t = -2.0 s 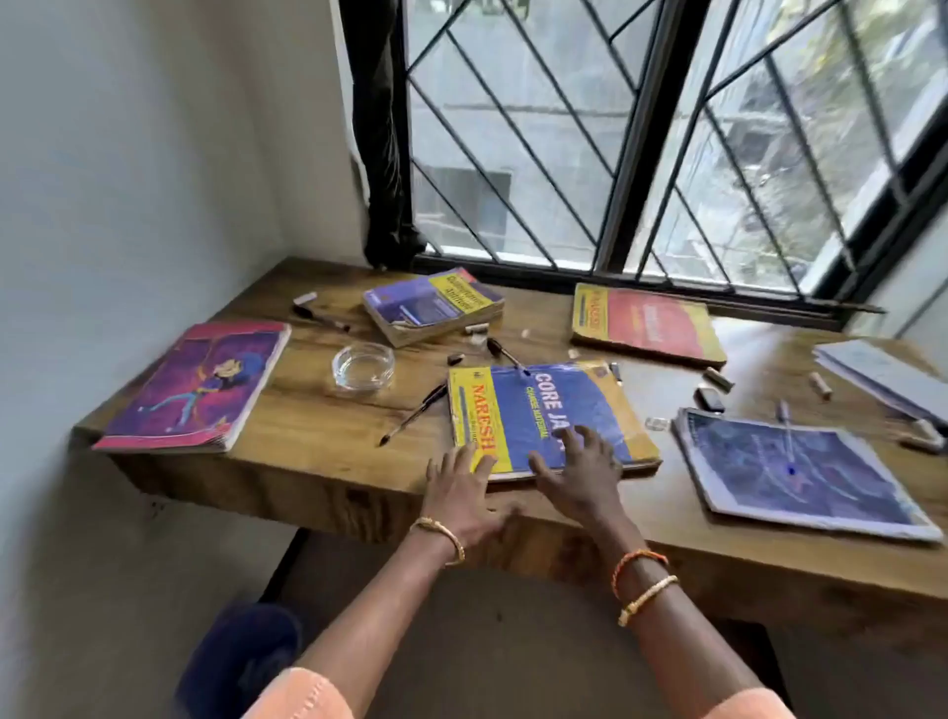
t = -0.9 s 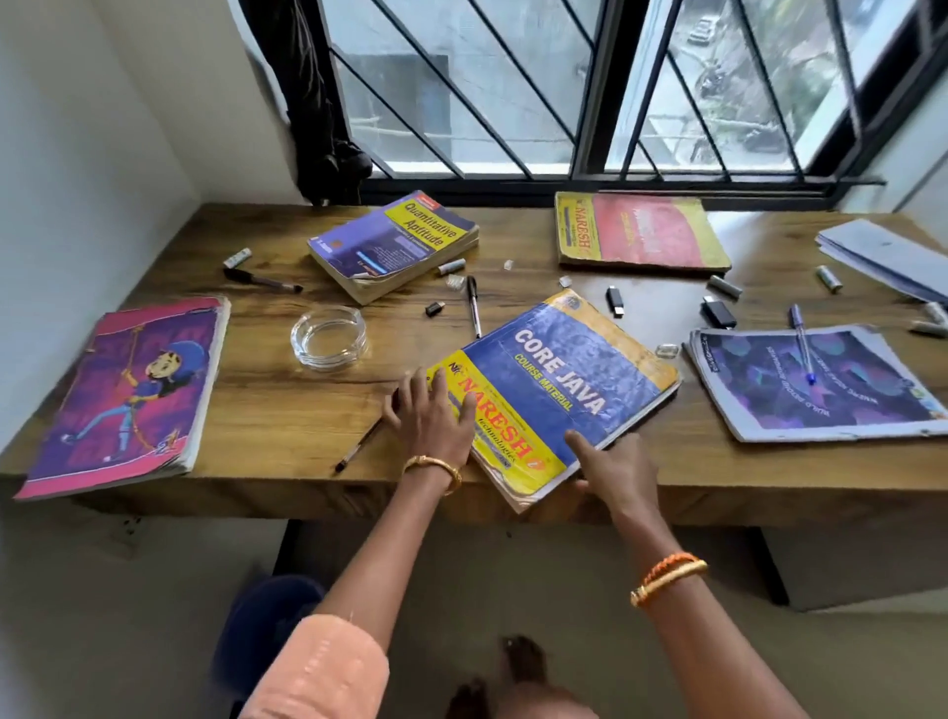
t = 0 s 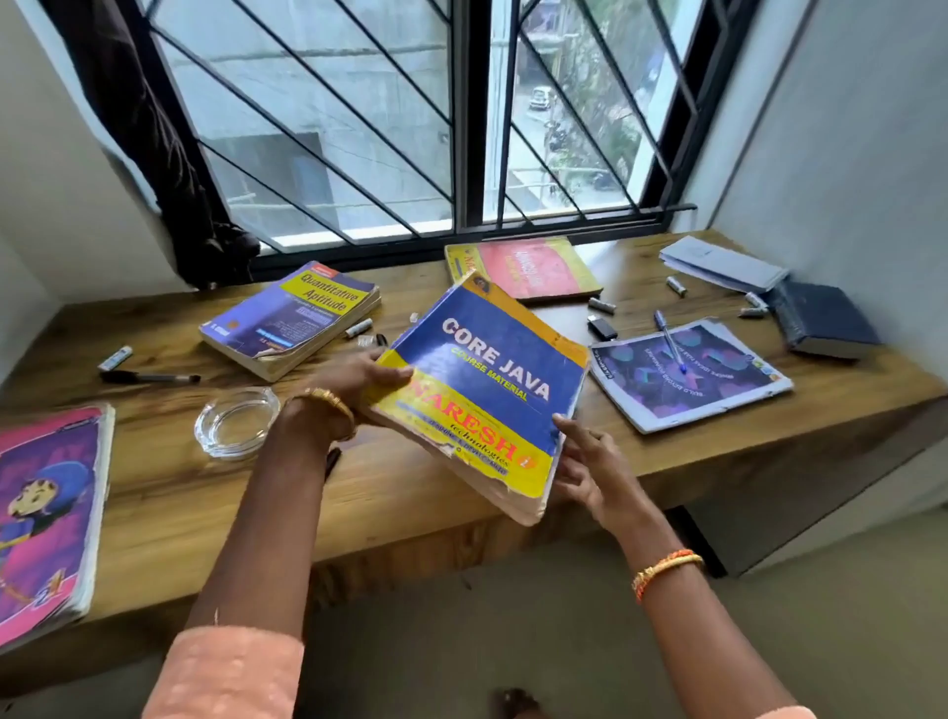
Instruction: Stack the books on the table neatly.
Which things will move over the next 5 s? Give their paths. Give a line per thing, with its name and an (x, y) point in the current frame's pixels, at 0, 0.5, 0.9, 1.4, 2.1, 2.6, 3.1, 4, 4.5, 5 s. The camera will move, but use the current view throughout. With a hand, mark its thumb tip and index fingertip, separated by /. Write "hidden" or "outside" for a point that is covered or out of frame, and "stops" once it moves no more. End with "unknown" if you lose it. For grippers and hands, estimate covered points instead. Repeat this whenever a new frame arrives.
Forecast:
blue and yellow Core Java book: (481, 388) (549, 284) (533, 279) (525, 287) (529, 276) (532, 206) (505, 381) (492, 404) (518, 401) (518, 401)
red and yellow book: (526, 268) (526, 268) (526, 268) (526, 268) (474, 255) (525, 298) (537, 467) (535, 488) (392, 447) (392, 447)
pink cartoon book: (44, 519) (44, 519) (44, 519) (44, 519) (44, 519) (44, 519) (44, 519) (44, 519) (44, 519) (13, 535)
left hand: (412, 376)/(417, 365) (471, 241)/(451, 248) (473, 243)/(459, 244) (515, 242)/(492, 238) (552, 219)/(531, 211) (532, 171)/(505, 175) (467, 379)/(449, 387) (471, 420)/(419, 399) (197, 491)/(193, 490) outside
right hand: (545, 420)/(544, 429) (550, 301)/(537, 290) (515, 275)/(522, 273) (512, 274)/(511, 282) (525, 284)/(523, 296) (571, 240)/(549, 239) (549, 367)/(544, 356) (543, 398)/(570, 373) (325, 412)/(313, 422) (77, 534)/(93, 546)

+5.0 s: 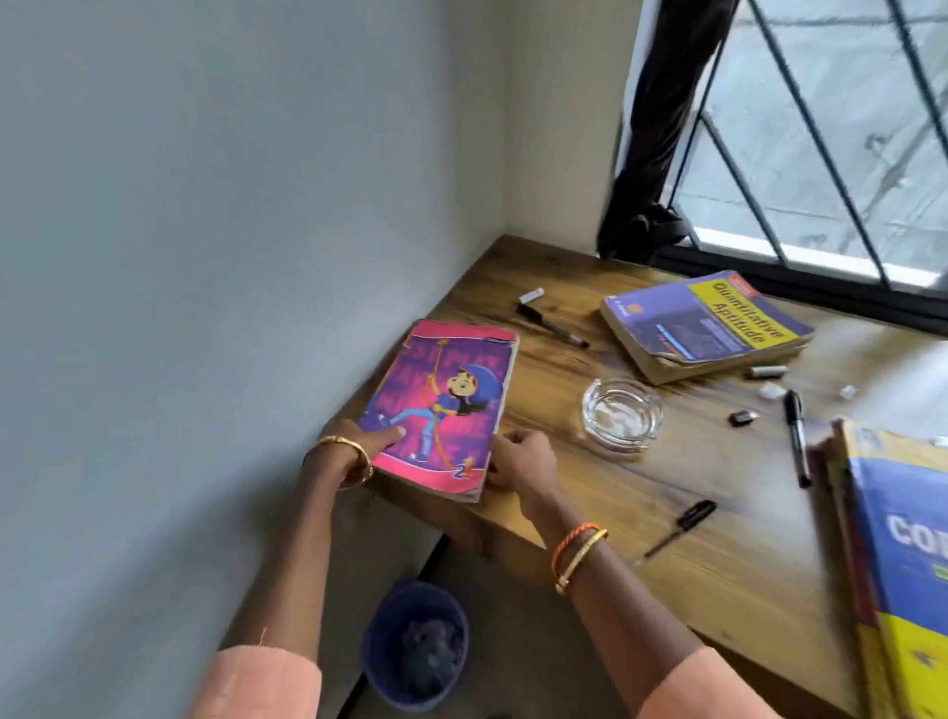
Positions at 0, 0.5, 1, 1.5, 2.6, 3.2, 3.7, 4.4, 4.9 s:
pink cartoon book: (441, 406) (459, 366) (818, 476) (873, 550) (829, 634) stops
Quantitative Aptitude book: (705, 323) (705, 323) (705, 323) (705, 323) (716, 325) (711, 321) outside outside outside
left hand: (404, 429)/(376, 440) (422, 414)/(422, 371) (817, 560)/(804, 519) outside/(853, 531) (697, 318)/(659, 304) (691, 301)/(649, 303) (869, 224)/(863, 244) outside/(878, 551) (942, 581)/(900, 548)
right hand: (485, 440)/(488, 455) (510, 396)/(522, 410) (946, 530)/outside outside (754, 359)/(757, 357) (711, 330)/(715, 332) (938, 269)/(908, 267) outside outside

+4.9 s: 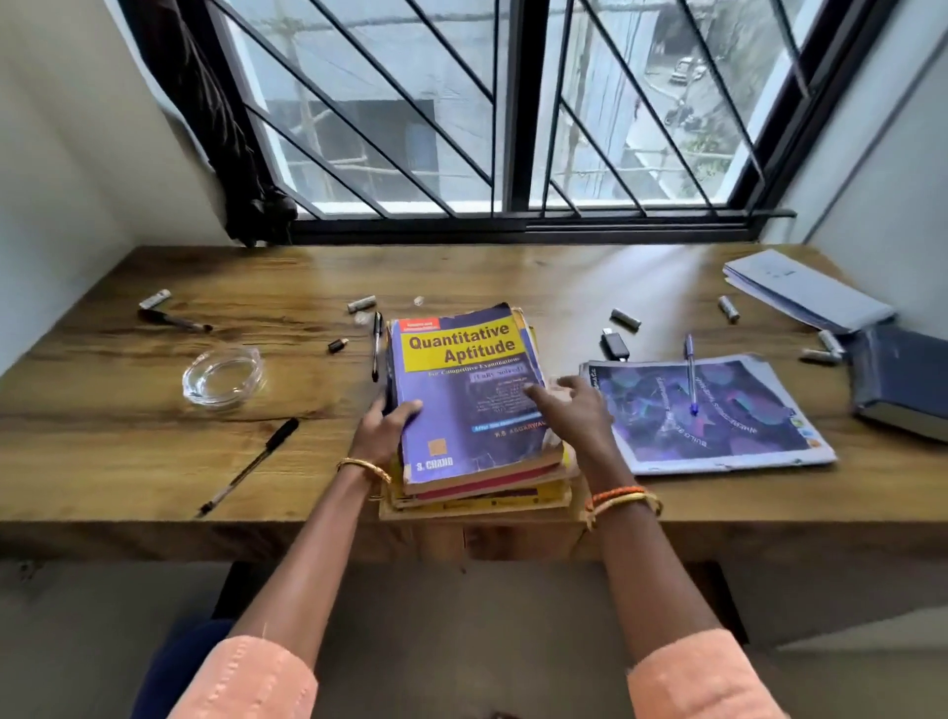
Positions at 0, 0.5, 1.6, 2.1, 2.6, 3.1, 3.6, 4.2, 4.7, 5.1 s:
Quantitative Aptitude book: (471, 397) (494, 400) (419, 368) stops
purple patterned notebook: (704, 414) (704, 414) (697, 340) (555, 260) (509, 358) (498, 361) (500, 391) (509, 397) (472, 382) (472, 382)
left hand: (421, 405)/(411, 395) (455, 397)/(435, 394) (564, 407)/(534, 358) (481, 269)/(482, 263) (428, 392)/(438, 378) (435, 373)/(447, 382) (474, 413)/(412, 397) (464, 395)/(438, 395) (543, 388)/(501, 356) (808, 337)/(803, 351)
right hand: (522, 387)/(552, 383) (619, 428)/(636, 405) (695, 323)/(668, 295) (651, 248)/(748, 249) (539, 341)/(537, 321) (562, 391)/(524, 378) (511, 392)/(540, 346) (535, 398)/(570, 416) (627, 393)/(627, 397) (886, 298)/(875, 308)

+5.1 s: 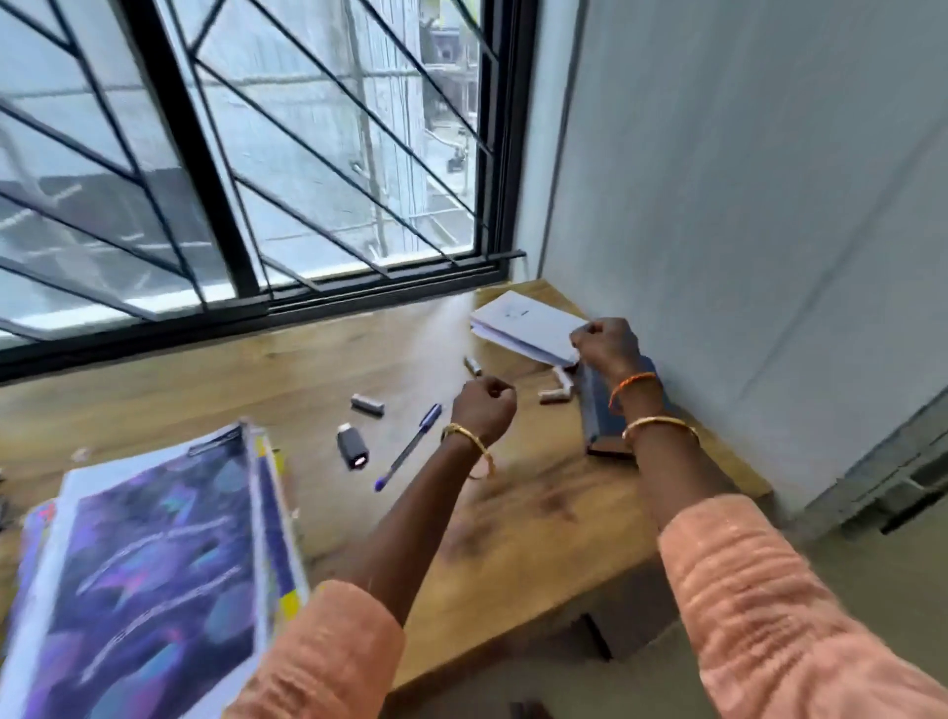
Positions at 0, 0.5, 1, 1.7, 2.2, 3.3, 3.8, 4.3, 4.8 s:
spiral notepad with black cover: (529, 326) (533, 321) (536, 312) (536, 337) (593, 451) (510, 485) (546, 547) (556, 552) (556, 552)
thick dark blue book: (607, 415) (607, 415) (607, 415) (607, 415) (632, 380) (626, 356) (529, 457) (528, 466) (533, 468)
wooden desk drawer: hidden hidden hidden hidden hidden hidden (551, 610) (551, 610) (550, 590)
left hand: (516, 395)/(521, 406) (545, 305)/(542, 325) (536, 299)/(523, 310) (497, 272)/(495, 272) (557, 402)/(571, 412) (460, 433)/(455, 426) (495, 435)/(468, 461) (475, 564)/(451, 537) (474, 687)/(424, 624)
right hand: (575, 336)/(572, 345) (542, 324)/(566, 321) (551, 298)/(557, 303) (615, 336)/(635, 355) (611, 389)/(625, 401) (633, 343)/(628, 345) (538, 452)/(529, 452) (553, 479)/(576, 462) (581, 611)/(535, 629)

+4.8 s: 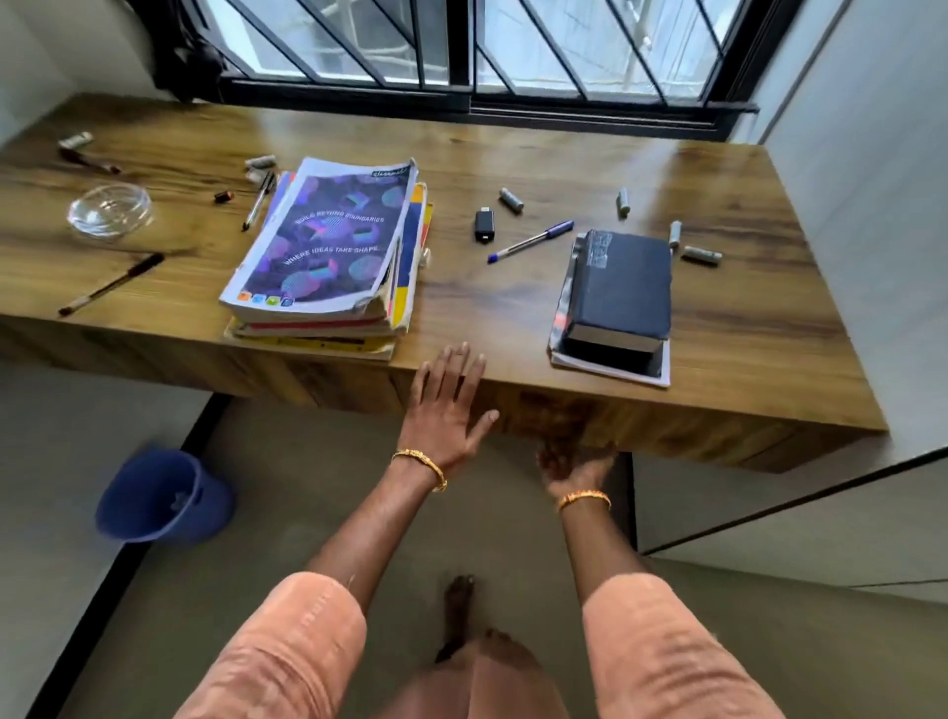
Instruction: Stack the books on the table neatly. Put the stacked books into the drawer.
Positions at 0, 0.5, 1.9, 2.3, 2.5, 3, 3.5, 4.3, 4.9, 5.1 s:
blue and yellow Core Java book: (407, 264) (407, 264) (407, 264) (407, 264) (407, 264) (407, 264) (407, 264) (374, 360) (533, 671) (557, 670)
red and yellow book: (311, 348) (311, 348) (311, 348) (311, 348) (311, 348) (311, 348) (311, 348) (320, 371) outside (563, 714)
pink cartoon book: (304, 326) (304, 326) (304, 326) (304, 326) (304, 326) (304, 326) (304, 326) (280, 349) (524, 709) (557, 696)
Quantitative Aptitude book: (304, 316) (304, 316) (304, 316) (304, 316) (304, 316) (304, 316) (304, 316) (200, 144) (458, 480) (494, 495)
purple patterned notebook: (329, 237) (329, 237) (329, 237) (329, 237) (329, 237) (360, 245) (373, 249) (389, 215) (547, 511) (571, 527)
wooden desk drawer: (592, 422) (592, 427) (498, 607) (470, 579) stops
left hand: (491, 412)/(476, 358) (499, 437)/(474, 356) outside/(395, 671) (339, 573)/(347, 569) (219, 346)/(233, 349) (293, 230)/(263, 272) (289, 233)/(306, 248) (233, 229)/(287, 238) (490, 624)/(495, 549) (527, 606)/(530, 583)
right hand: (607, 441)/(561, 430) (606, 444)/(561, 421) (485, 633)/(506, 654) (475, 586)/(466, 614) (407, 406)/(395, 418) (375, 210)/(403, 264) (369, 234)/(397, 263) (427, 223)/(409, 227) (621, 548)/(598, 523) (637, 563)/(615, 552)

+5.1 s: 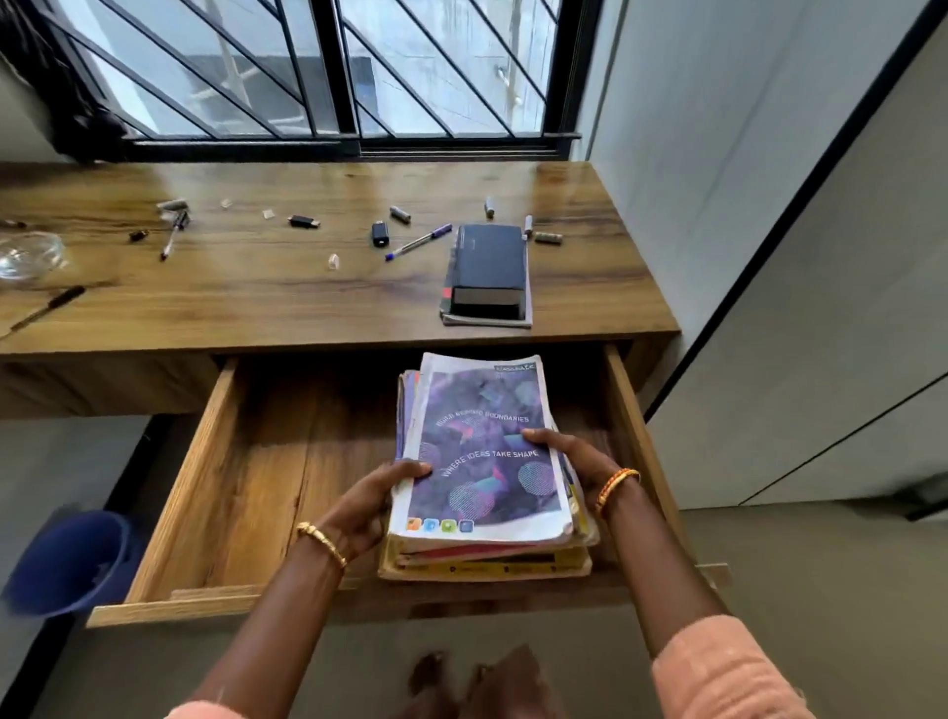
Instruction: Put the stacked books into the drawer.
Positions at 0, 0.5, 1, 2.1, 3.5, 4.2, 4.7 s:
blue and yellow Core Java book: (486, 562) (468, 491) (473, 518) (489, 512) (482, 455) (505, 540) (505, 540)
red and yellow book: (486, 572) (465, 549) (509, 570) (476, 554) (473, 438) (498, 573) (498, 573)
pink cartoon book: (477, 553) (475, 374) hidden hidden hidden hidden hidden
Quantitative Aptitude book: (407, 415) (475, 427) hidden hidden (498, 457) (529, 543) (529, 543)
purple patterned notebook: (481, 449) (549, 447) (554, 440) (560, 451) (564, 482) (544, 465) (544, 465)
left hand: (438, 476)/(445, 476) (507, 457)/(463, 445) (483, 390)/(497, 404) (473, 490)/(470, 459) (527, 480)/(475, 452) (486, 377)/(463, 358) (477, 244)/(457, 276)
right hand: (518, 438)/(510, 448) (571, 445)/(592, 436) (497, 409)/(519, 373) (464, 401)/(476, 376) (496, 324)/(492, 338) (532, 276)/(531, 287) (491, 248)/(523, 275)

